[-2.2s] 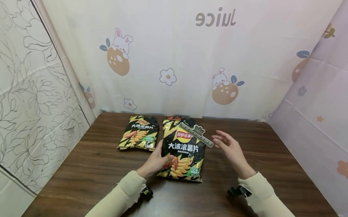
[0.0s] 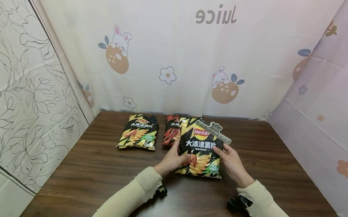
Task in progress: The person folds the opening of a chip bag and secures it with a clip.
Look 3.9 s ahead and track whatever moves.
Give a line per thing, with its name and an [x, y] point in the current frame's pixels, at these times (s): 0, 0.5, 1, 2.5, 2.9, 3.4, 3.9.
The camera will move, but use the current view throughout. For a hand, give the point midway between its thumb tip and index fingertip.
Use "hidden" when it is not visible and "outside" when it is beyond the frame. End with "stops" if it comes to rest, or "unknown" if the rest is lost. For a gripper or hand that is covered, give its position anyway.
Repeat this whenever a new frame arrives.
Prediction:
black and yellow chip bag with piano-key clip: [200, 148] [211, 146] [218, 144] [227, 138] [227, 137] [226, 138] hidden
left hand: [193, 144] [199, 149] [205, 153] [222, 151] unknown
right hand: [221, 144] [230, 142] [237, 140] [245, 133] [246, 133] unknown

